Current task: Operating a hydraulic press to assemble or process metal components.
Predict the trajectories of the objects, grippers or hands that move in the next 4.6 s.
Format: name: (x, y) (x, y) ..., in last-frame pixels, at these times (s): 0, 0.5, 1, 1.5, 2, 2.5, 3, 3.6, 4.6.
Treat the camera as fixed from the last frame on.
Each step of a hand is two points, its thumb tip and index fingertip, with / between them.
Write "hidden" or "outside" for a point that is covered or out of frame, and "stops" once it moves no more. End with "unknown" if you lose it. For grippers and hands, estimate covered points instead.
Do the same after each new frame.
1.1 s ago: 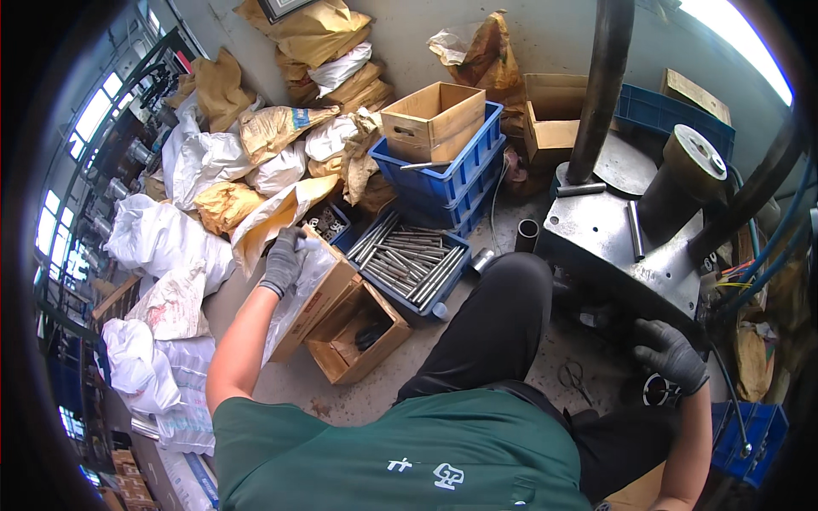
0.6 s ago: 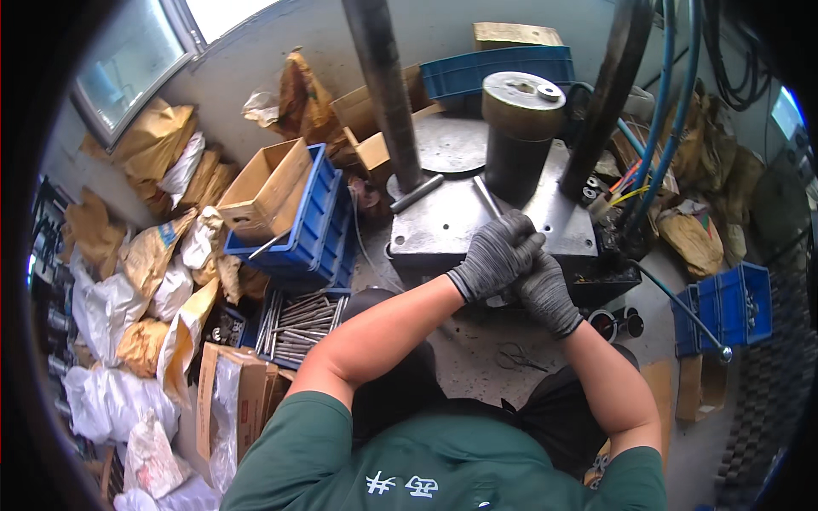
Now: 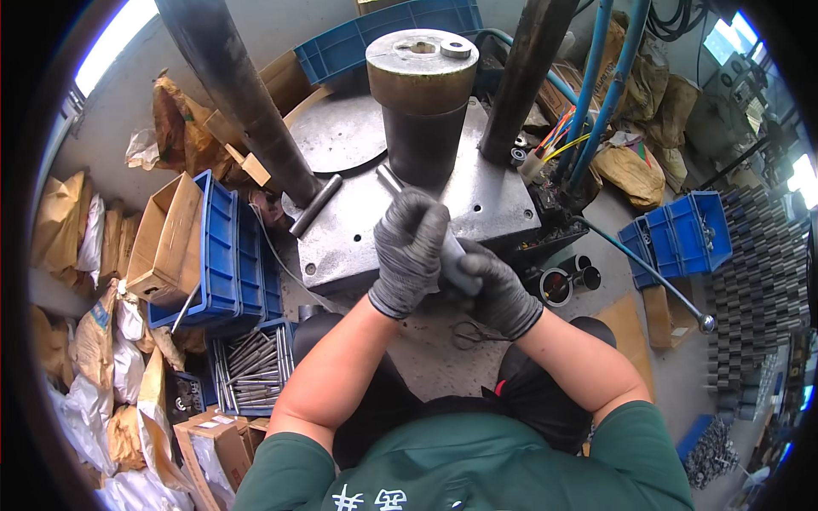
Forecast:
translucent plastic tube case: (456, 263) (524, 160) (499, 163) (469, 214) (484, 226) (487, 219) (152, 420) (166, 424) hidden
dark cylindrical metal part: hidden hidden (490, 184) (501, 169) stops
left hand: (446, 210)/(443, 216) (434, 195)/(450, 202) (423, 201)/(441, 205) (406, 196)/(440, 202) (456, 206)/(458, 207) (466, 243)/(460, 209) (149, 424)/(158, 416) (157, 425)/(158, 425) (153, 433)/(156, 433)
right hand: (467, 268)/(441, 253) (521, 163)/(537, 141) (502, 162)/(513, 131) (472, 206)/(480, 188) (495, 214)/(496, 210) (519, 192)/(500, 196) (517, 202)/(506, 188) (518, 209)/(505, 201) (509, 215)/(497, 209)

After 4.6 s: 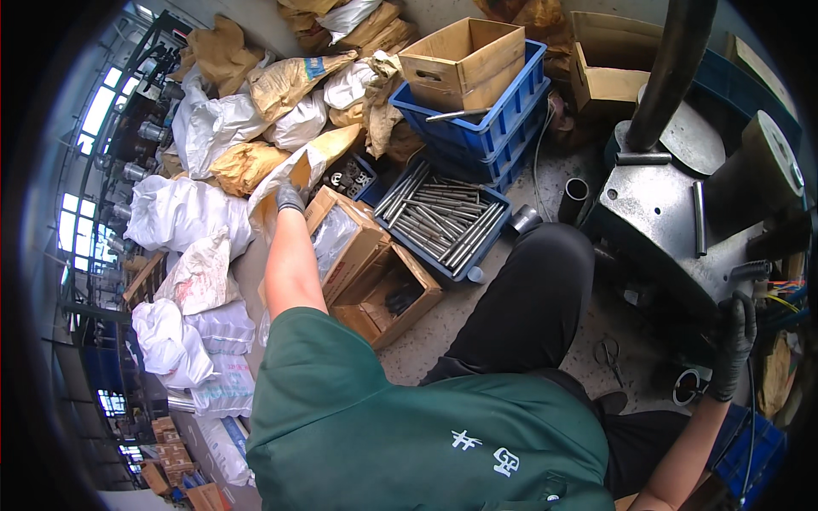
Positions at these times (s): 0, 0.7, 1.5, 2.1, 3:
open brown and white woven sack: (299, 172) (296, 176) (297, 160) (290, 157) (291, 168)
left hand: (286, 177)/(288, 180) (351, 163)/(349, 158) (291, 191)/(287, 179) (339, 168)/(335, 168) (466, 243)/(453, 237)
right hand: (737, 305)/(733, 293) (744, 338)/(743, 326) (739, 344)/(736, 337) (735, 346)/(738, 338) (711, 344)/(711, 340)

